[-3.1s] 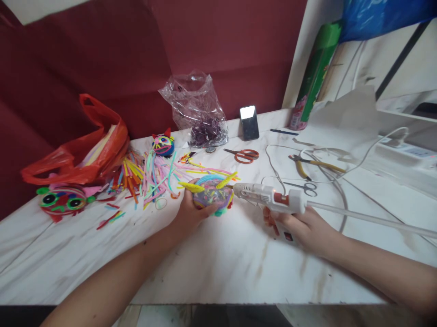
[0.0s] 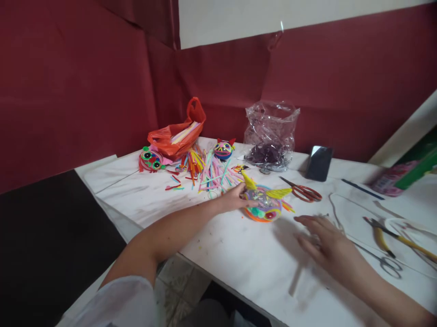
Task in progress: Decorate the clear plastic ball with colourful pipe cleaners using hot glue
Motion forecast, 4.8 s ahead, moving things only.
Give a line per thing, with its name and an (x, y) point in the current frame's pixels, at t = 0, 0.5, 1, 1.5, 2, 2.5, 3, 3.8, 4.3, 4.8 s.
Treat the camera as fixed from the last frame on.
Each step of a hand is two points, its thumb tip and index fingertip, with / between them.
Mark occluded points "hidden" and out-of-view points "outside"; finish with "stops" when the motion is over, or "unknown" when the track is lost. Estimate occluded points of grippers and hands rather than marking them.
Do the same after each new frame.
long purple pipe cleaner: hidden hidden hidden hidden hidden (230, 251) (259, 183) (250, 180) (254, 185) (255, 188)
left hand: (260, 207)/(257, 191) (219, 191)/(219, 195) (188, 171)/(189, 174) (197, 174)/(197, 178) (206, 176)/(227, 174) (300, 231)/(295, 211) (272, 187)/(270, 191) (263, 190)/(259, 192) (262, 190)/(258, 194) (258, 189)/(255, 193)
right hand: (299, 235)/(294, 223) (273, 232)/(266, 221) (277, 235)/(269, 224) (278, 235)/(269, 225) (284, 231)/(272, 225) (293, 228)/(290, 238) (290, 198)/(286, 193) (271, 205)/(268, 193) (270, 208)/(267, 195) (269, 209)/(267, 197)

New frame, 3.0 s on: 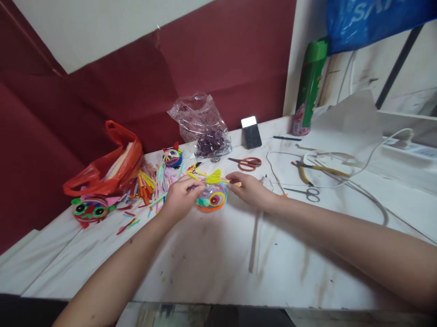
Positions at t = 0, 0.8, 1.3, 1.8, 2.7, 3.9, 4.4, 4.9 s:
decorated plastic ball with yellow ears: (212, 196) (208, 200) (206, 201) (205, 203) (207, 202) (210, 203) stops
long purple pipe cleaner: (194, 187) (188, 187) (194, 190) (196, 193) (201, 194) (207, 195) (165, 202) (162, 202)
left hand: (203, 187)/(204, 190) (201, 192)/(199, 195) (201, 192)/(199, 198) (199, 192)/(196, 198) (202, 192)/(199, 199) (206, 194)/(203, 198) (207, 191)/(208, 197) (203, 194)/(207, 188)
right hand: (227, 186)/(223, 182) (217, 199)/(212, 188) (217, 203)/(211, 191) (216, 204)/(212, 193) (217, 201)/(214, 192) (215, 195)/(217, 190) (217, 195)/(221, 191) (218, 195)/(221, 192)

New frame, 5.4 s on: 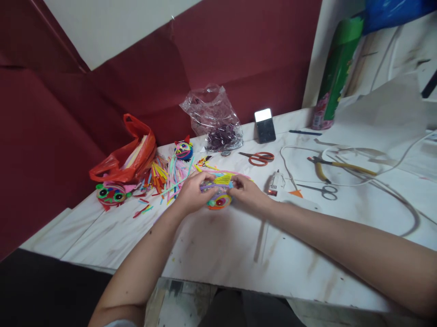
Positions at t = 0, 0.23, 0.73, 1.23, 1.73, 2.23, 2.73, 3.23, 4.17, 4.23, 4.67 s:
decorated plastic ball with yellow ears: (218, 195) (219, 196) (219, 196) (217, 190) (215, 185) (220, 185) (220, 190) stops
long purple pipe cleaner: (203, 188) (167, 210) (172, 208) (180, 191) (187, 177) (196, 176) (192, 195) (192, 201) (191, 206) (191, 207) (190, 210)
left hand: (215, 188)/(215, 181) (215, 189)/(215, 183) (216, 191)/(217, 184) (213, 214)/(207, 220) (210, 189)/(201, 183) (210, 177)/(209, 179) (214, 186)/(211, 177) (216, 193)/(213, 179) (222, 196)/(214, 181) stops

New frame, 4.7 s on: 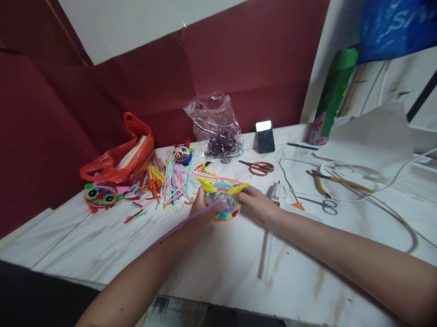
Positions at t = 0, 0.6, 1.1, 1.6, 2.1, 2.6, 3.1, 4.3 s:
long purple pipe cleaner: (190, 218) (188, 196) (185, 197) (194, 198) (192, 194) (192, 195) (194, 195) (192, 201)
left hand: (226, 203)/(216, 188) (220, 193)/(212, 183) (222, 195)/(216, 187) (221, 196)/(215, 186) (220, 196)/(215, 184) (217, 194)/(213, 184) (219, 196)/(216, 185) (222, 201)/(222, 189)
right hand: (233, 198)/(226, 190) (231, 200)/(225, 189) (229, 201)/(223, 191) (232, 199)/(226, 189) (230, 201)/(224, 192) (263, 196)/(258, 188) (292, 218)/(285, 206) (250, 217)/(234, 198)

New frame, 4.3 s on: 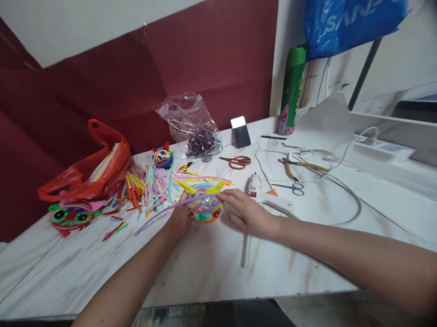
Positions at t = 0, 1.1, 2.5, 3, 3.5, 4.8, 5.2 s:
decorated plastic ball with yellow ears: (206, 206) (209, 206) (207, 208) (209, 210) (202, 200) (200, 199) (203, 202)
long purple pipe cleaner: (172, 206) (173, 219) (174, 208) (174, 216) (166, 204) (165, 197) (168, 198)
left hand: (201, 201)/(202, 189) (208, 209)/(203, 187) (202, 209)/(208, 196) (206, 211)/(208, 191) (194, 199)/(199, 192) (188, 192)/(199, 190) (191, 197)/(201, 191)
right hand: (230, 212)/(213, 197) (228, 210)/(214, 198) (228, 209)/(215, 201) (231, 206)/(218, 202) (239, 190)/(243, 196) (238, 198)/(240, 203) (235, 212)/(216, 197)

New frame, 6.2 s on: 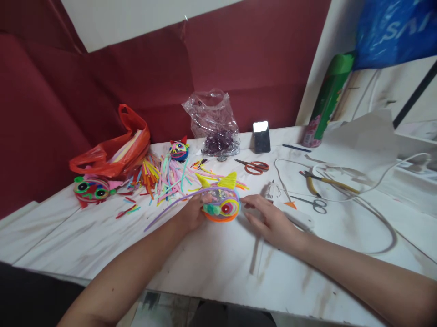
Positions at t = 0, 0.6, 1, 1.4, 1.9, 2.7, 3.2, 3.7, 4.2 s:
decorated plastic ball with yellow ears: (221, 203) (225, 208) (228, 210) (220, 204) (218, 202) (218, 201) (219, 201) stops
long purple pipe cleaner: (186, 197) (192, 206) (188, 213) (187, 206) (182, 209) (181, 209) (186, 208) (187, 212) (188, 212)
left hand: (215, 198)/(221, 195) (220, 206)/(220, 190) (225, 210)/(223, 188) (219, 200)/(214, 182) (216, 198)/(211, 184) (218, 197)/(211, 182) (218, 200)/(212, 185) (222, 205)/(215, 187) (223, 206)/(216, 185)
right hand: (248, 214)/(240, 203) (251, 214)/(234, 198) (251, 213)/(235, 201) (251, 208)/(257, 218) (249, 213)/(252, 221) (246, 213)/(249, 221) (253, 208)/(253, 213) (253, 210)/(241, 207) (252, 214)/(240, 213)

